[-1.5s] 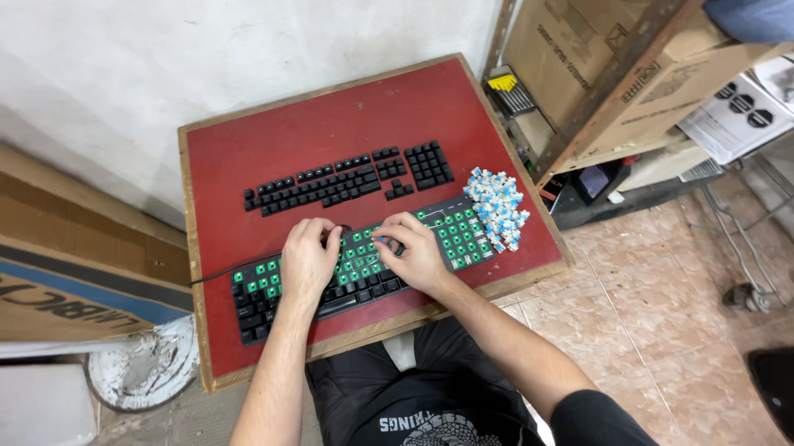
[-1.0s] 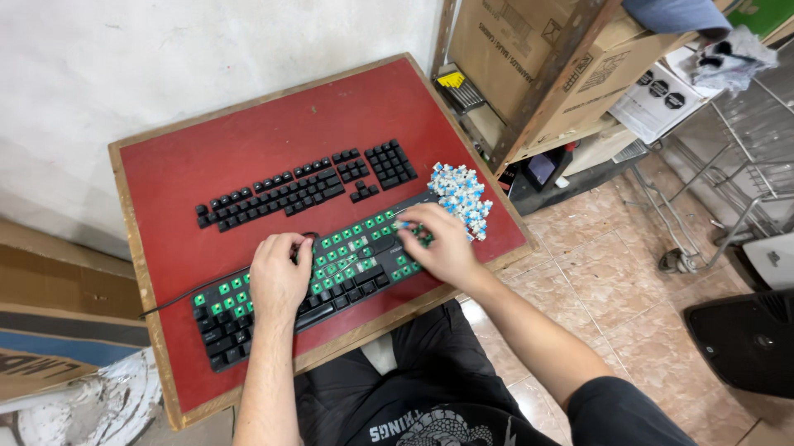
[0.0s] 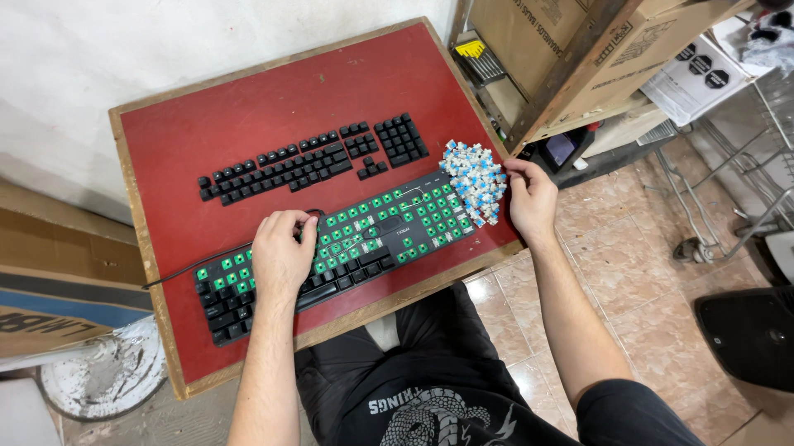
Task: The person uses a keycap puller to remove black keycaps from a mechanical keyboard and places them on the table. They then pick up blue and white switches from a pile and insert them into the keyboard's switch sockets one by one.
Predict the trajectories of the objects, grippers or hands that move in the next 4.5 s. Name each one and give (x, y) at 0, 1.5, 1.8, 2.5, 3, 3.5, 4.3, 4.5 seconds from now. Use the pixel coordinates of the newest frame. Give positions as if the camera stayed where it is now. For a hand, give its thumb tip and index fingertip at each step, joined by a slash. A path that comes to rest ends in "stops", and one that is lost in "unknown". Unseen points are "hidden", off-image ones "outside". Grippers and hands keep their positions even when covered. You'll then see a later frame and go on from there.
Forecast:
black-handled wire keycap puller: (309, 218) (199, 251) (151, 271) (171, 266) (166, 269) (174, 268) (229, 220) (222, 222)
left hand: (312, 221)/(307, 223) (208, 246)/(209, 227) (108, 255)/(155, 255) (132, 250)/(175, 252) (125, 254)/(171, 257) (133, 254)/(179, 255) (183, 216)/(225, 207) (169, 218)/(212, 208)
right hand: (518, 175)/(507, 163) (295, 235)/(291, 224) (299, 241)/(298, 239) (297, 240)/(296, 239) (295, 240)/(295, 239) (295, 242)/(296, 241) (299, 246)/(292, 226) (301, 244)/(296, 232)

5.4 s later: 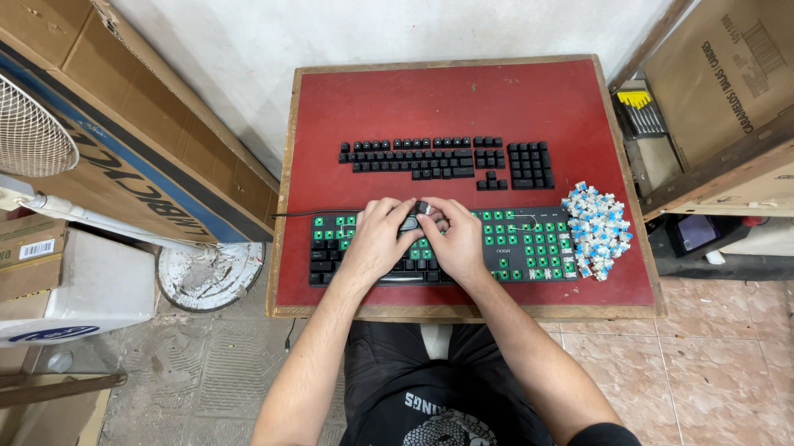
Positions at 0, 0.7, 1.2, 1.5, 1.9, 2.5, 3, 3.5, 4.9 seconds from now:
black-handled wire keycap puller: (407, 223) (398, 226) (391, 228) stops
blue and white switch: (429, 209) (418, 213) (416, 216) (418, 214) (418, 213) (431, 221) (574, 194) (602, 187) hidden
black keycap: (422, 207) (408, 210) (348, 173) (346, 169) (347, 167) hidden hidden hidden hidden
left hand: (420, 237)/(415, 204) (409, 213)/(409, 203) (345, 179)/(345, 172) (345, 176)/(341, 173) (345, 172)/(340, 172) (417, 214)/(407, 208) (414, 216)/(407, 214) (417, 218)/(410, 215) (338, 230)/(343, 224)
right hand: (422, 217)/(423, 199) (415, 220)/(416, 209) (415, 223)/(417, 209) (417, 222)/(418, 206) (417, 220)/(418, 205) (428, 224)/(424, 208) (577, 199)/(576, 183) (613, 189)/(603, 179) (415, 233)/(410, 222)

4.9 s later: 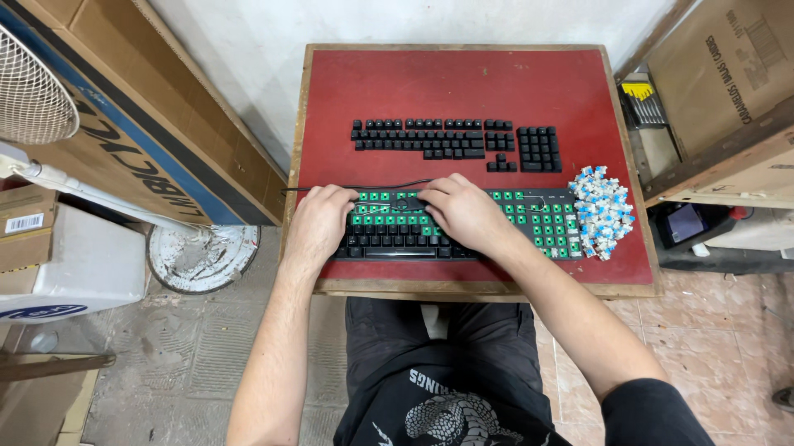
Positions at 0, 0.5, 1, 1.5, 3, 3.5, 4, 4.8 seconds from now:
black-handled wire keycap puller: (404, 206) (418, 195) (401, 194) (327, 193) (332, 194) (352, 170) (370, 169) (403, 188)
black keycap: hidden hidden hidden hidden hidden (376, 194) (411, 198) (410, 198)
left hand: (351, 205)/(356, 199) (391, 212)/(395, 205) (395, 216)/(402, 204) (341, 198)/(341, 189) (343, 198)/(343, 195) (370, 178)/(367, 168) (385, 176)/(389, 169) (415, 203)/(409, 194)
right hand: (428, 209)/(423, 199) (428, 198)/(419, 185) (398, 202)/(392, 186) (403, 198)/(396, 188) (419, 203)/(414, 192) (412, 206)/(411, 191) stops

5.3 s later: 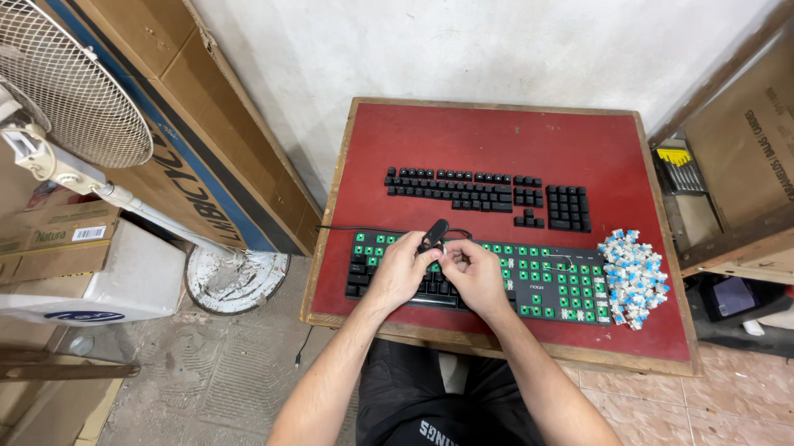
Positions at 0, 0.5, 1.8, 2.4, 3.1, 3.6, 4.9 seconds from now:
black-handled wire keycap puller: (432, 238) (431, 241) (395, 191) (386, 192) (399, 184) (387, 181) (436, 229)
blue and white switch: (444, 250) (444, 258) (444, 250) (443, 251) (444, 253) (443, 254) (616, 235)
black keycap: (439, 247) (438, 253) (388, 213) (388, 212) (386, 193) hidden hidden
left hand: (437, 250)/(434, 242) (440, 259)/(442, 253) (380, 201)/(392, 191) (384, 214)/(383, 196) (392, 200)/(390, 194) (391, 199)/(378, 189) (436, 234)/(425, 235)
right hand: (442, 258)/(443, 252) (442, 262)/(445, 260) (445, 257)/(445, 249) (445, 258)/(444, 249) (444, 259)/(443, 251) (444, 260)/(443, 252) (624, 240)/(619, 226)

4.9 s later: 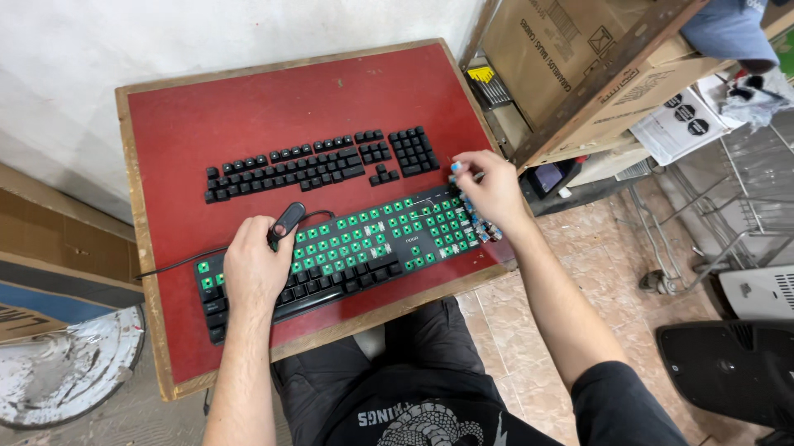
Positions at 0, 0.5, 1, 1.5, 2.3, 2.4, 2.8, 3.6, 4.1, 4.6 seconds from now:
black-handled wire keycap puller: (287, 222) (280, 221) (235, 219) (150, 269) (148, 280) (144, 280) (176, 284) (108, 264) (226, 252) (231, 248)
blue and white switch: (455, 167) (482, 157) hidden hidden hidden hidden hidden hidden hidden hidden
black keycap: hidden hidden hidden hidden hidden hidden hidden (181, 268) (301, 257) (303, 254)
left hand: (289, 228)/(277, 233) (293, 225)/(275, 231) (224, 227)/(235, 224) (117, 265)/(162, 257) (122, 256)/(160, 278) (121, 261)/(157, 282) (160, 261)/(186, 283) (63, 245)/(123, 268) (185, 236)/(226, 256) (186, 226)/(228, 249)
right hand: (463, 169)/(455, 158) (491, 154)/(483, 147) (380, 215)/(367, 212) (317, 251)/(308, 253) (313, 254)/(309, 254) (314, 254)/(310, 254) (313, 256)/(309, 256) (306, 263)/(304, 256) (311, 271)/(304, 244) (315, 262)/(313, 252)

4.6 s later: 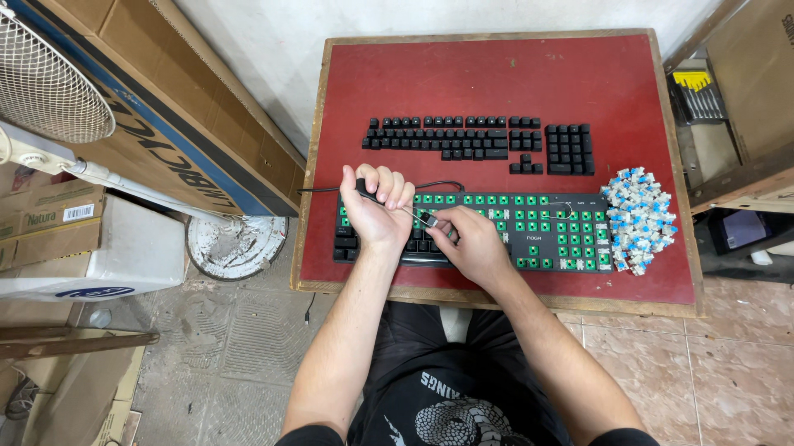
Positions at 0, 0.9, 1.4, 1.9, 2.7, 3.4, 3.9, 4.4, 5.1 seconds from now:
black-handled wire keycap puller: (371, 192) (418, 204) (421, 209) (349, 153) (341, 157) (344, 153) (348, 150) stops
blue and white switch: (432, 223) (448, 208) (443, 218) (442, 218) (445, 213) (445, 214) (445, 214) (447, 216) (464, 212)
black keycap: (426, 218) (442, 206) (438, 210) (361, 152) (355, 160) (359, 157) (362, 156) stops
left hand: (345, 164)/(369, 192) (443, 213)/(442, 185) (438, 222)/(438, 206) (360, 162)/(364, 145) (350, 168)/(352, 157) (351, 162)/(352, 162) (353, 160)/(356, 161) stops
right hand: (432, 229)/(434, 220) (447, 216)/(446, 204) (445, 217)/(443, 213) (441, 225)/(443, 213) (446, 220)/(447, 210) (447, 220)/(449, 211) (447, 221)/(449, 211) (448, 219)/(449, 213) (470, 207)/(462, 213)

